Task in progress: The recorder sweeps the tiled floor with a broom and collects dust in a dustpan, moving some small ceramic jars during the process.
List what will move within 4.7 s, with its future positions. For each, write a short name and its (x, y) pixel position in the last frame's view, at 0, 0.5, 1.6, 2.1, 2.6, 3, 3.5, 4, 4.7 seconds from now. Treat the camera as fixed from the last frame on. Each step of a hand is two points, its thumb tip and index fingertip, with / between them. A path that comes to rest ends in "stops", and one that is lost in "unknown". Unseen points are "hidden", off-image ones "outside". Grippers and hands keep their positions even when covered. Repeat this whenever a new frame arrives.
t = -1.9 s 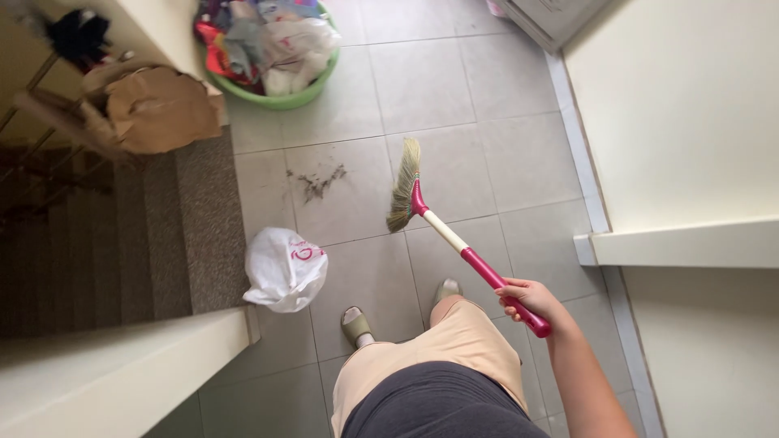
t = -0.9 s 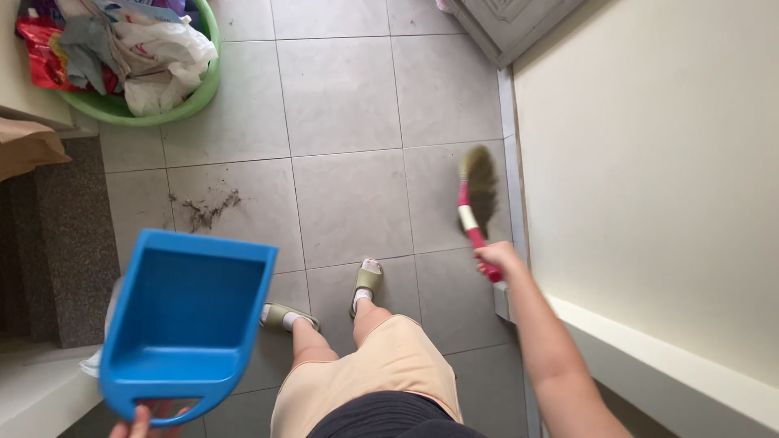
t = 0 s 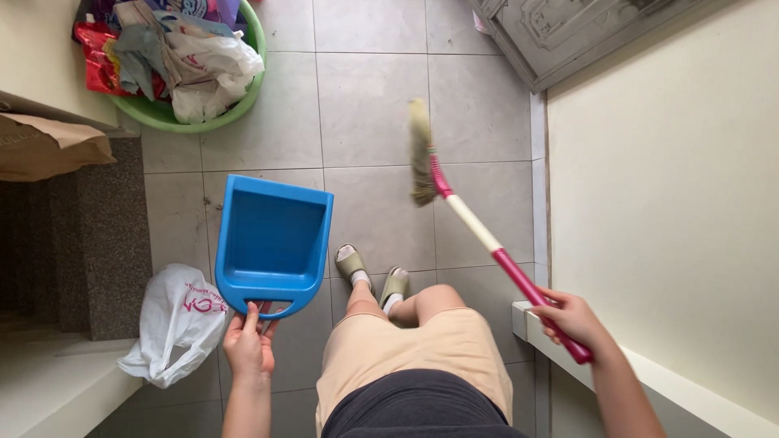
grass broom with pink and white handle: (465, 217) (538, 188) (411, 209) (519, 249) (318, 227) (316, 217) (512, 197) (486, 108) (501, 76)
blue plastic dustpan: (274, 246) (264, 270) (221, 309) (239, 264) (232, 292) (236, 266) (305, 166) (333, 138) (322, 109)
left hand: (252, 308)/(253, 299) (259, 335)/(261, 325) (233, 366)/(234, 356) (233, 326)/(236, 316) (234, 350)/(238, 339) (227, 323)/(231, 314) (280, 225)/(282, 217) (318, 191)/(318, 186) (301, 166)/(303, 164)
right hand: (533, 309)/(532, 287) (544, 224)/(549, 228) (498, 299)/(492, 266) (532, 292)/(535, 295) (366, 273)/(365, 265) (392, 287)/(388, 260) (535, 279)/(540, 263) (512, 157)/(512, 155) (504, 124)/(506, 127)

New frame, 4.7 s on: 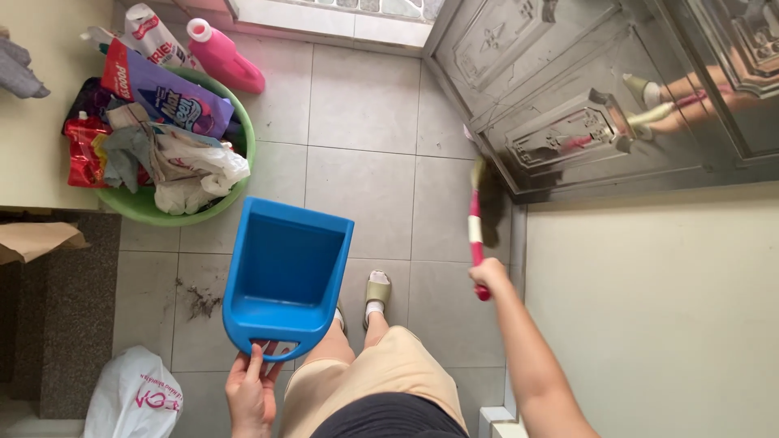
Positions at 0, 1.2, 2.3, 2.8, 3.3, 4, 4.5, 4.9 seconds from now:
grass broom with pink and white handle: (476, 227) (508, 243) (466, 127) (386, 105) (376, 107) (319, 167) (362, 125) (354, 107)
blue plastic dustpan: (287, 277) (254, 228) (271, 219) (271, 305) (269, 255) (285, 319) (252, 328) (274, 382)
left hand: (254, 348)/(259, 337) (237, 295)/(241, 287) (269, 291)/(271, 282) (295, 367)/(291, 359) (288, 326)/(288, 316) (316, 378)/(315, 368) (286, 390)/(284, 381) outside/(311, 429)
right hand: (475, 276)/(476, 278) (510, 283)/(513, 287) (487, 176)/(491, 179) (395, 146)/(401, 142) (469, 118)/(451, 109) (388, 172)/(383, 169) (461, 133)/(439, 115) (397, 135)/(402, 134)

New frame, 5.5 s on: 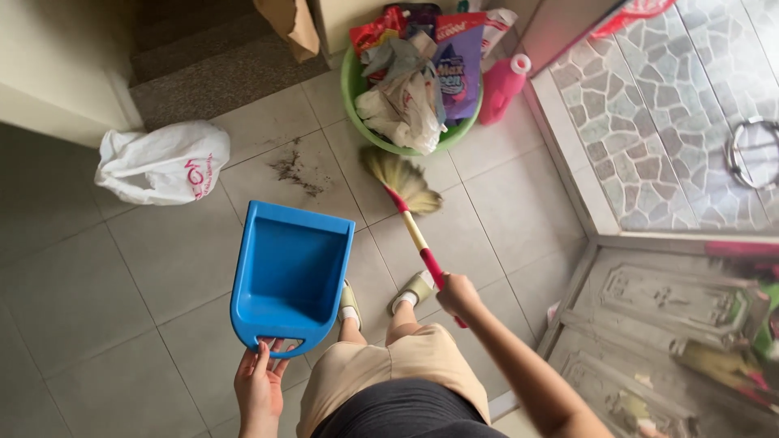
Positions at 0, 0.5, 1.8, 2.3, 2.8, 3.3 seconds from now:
grass broom with pink and white handle: (414, 227) (535, 262) (373, 239) (466, 380) (367, 278) (381, 227)
blue plastic dustpan: (291, 277) (341, 253) (251, 227) (203, 229) (196, 248) (250, 233)
left hand: (262, 344)/(268, 334) (301, 307)/(306, 300) (209, 280)/(215, 272) (169, 279)/(174, 272) (162, 302)/(168, 295) (216, 289)/(220, 281)
right hand: (445, 293)/(444, 281) (567, 359)/(573, 334) (410, 347)/(418, 318) outside (388, 343)/(390, 340) (425, 307)/(426, 290)

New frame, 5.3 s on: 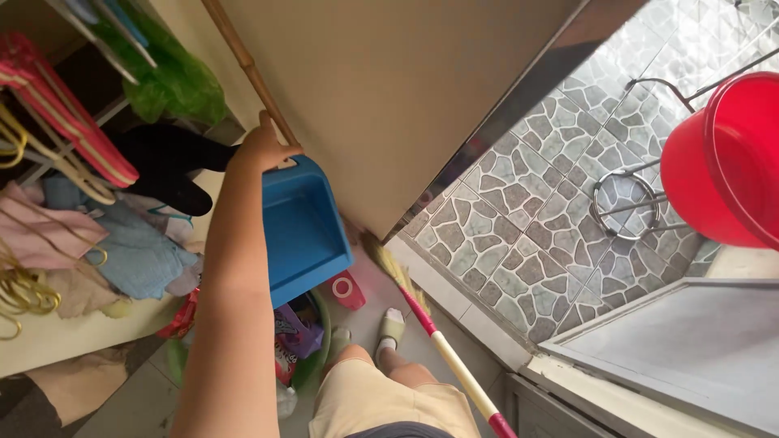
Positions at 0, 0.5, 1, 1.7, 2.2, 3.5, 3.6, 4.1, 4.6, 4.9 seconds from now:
grass broom with pink and white handle: hidden (432, 356) (349, 279) (399, 338) (334, 302) (354, 291) (365, 295) (399, 343) (358, 308) (372, 341)
blue plastic dustpan: (299, 227) (273, 298) (211, 376) (200, 385) (195, 383) (207, 400) (214, 404) (249, 431) outside (232, 393)
long bamboo pole: (250, 67) (199, 174) (187, 289) (150, 311) (159, 318) (194, 326) (194, 333) (213, 361) (200, 375) (171, 334)
pink detergent bottle: (347, 290) (347, 290) (347, 290) (375, 330) (370, 330) (370, 330) (370, 330) (385, 316) (410, 377) (410, 377)
small white bottle cap: (342, 287) (342, 287) (342, 287) (342, 287) (342, 287) (342, 287) (342, 287) (426, 308) (449, 345) (449, 345)
left hand: (299, 152)/(262, 112) (273, 212)/(269, 210) (206, 290)/(206, 279) (207, 311)/(209, 300) (195, 315)/(198, 302) (189, 336)/(189, 319) (190, 343)/(190, 325) (217, 369)/(214, 351) (220, 376)/(216, 361) (219, 326)/(218, 314)

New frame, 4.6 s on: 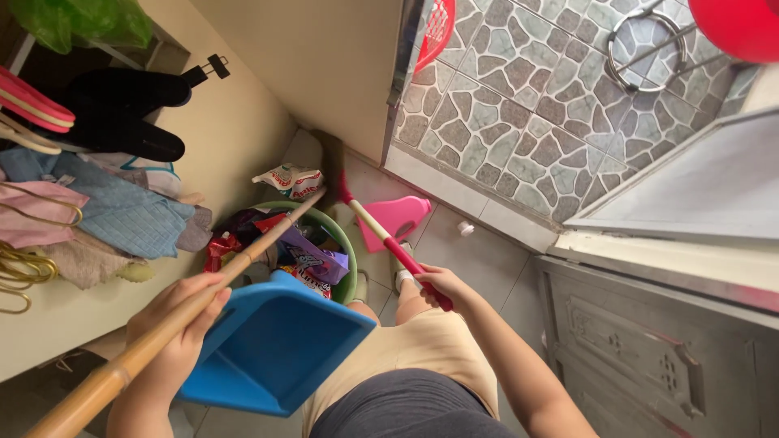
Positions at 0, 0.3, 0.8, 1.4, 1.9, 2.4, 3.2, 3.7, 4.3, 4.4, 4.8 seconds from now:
grass broom with pink and white handle: (368, 220) (390, 249) (420, 311) (360, 246) (429, 309) (399, 262) (475, 323) (511, 292) (473, 361) (449, 363) (390, 306)
blue plastic dustpan: (275, 346) (250, 310) (239, 295) (233, 247) (250, 188) (252, 120) (264, 161) (282, 262) (281, 304) (266, 330) (246, 412)
long bamboo pole: (204, 296) (168, 263) (163, 226) (194, 153) (205, 84) (179, 18) (269, 120) stops
pink detergent bottle: (394, 220) (394, 220) (394, 220) (394, 220) (394, 220) (394, 220) (394, 220) (394, 220) (394, 220) (446, 330) (448, 324)
left hand: (227, 293)/(219, 281) (214, 250)/(211, 240) (215, 229)/(216, 222) (222, 168)/(217, 159) (234, 101)/(231, 96) (204, 31)/(199, 36) (199, 77)/(200, 88) (229, 194)/(234, 210) (208, 264)/(215, 274) (182, 308)/(192, 323) (143, 435)/(162, 434)
right hand: (418, 277)/(413, 264) (437, 325)/(437, 309) (446, 405)/(446, 390) (390, 330)/(392, 307) (443, 397)/(443, 386) (411, 379)/(418, 352) outside (507, 359)/(495, 366) outside outside (417, 382)/(415, 359)

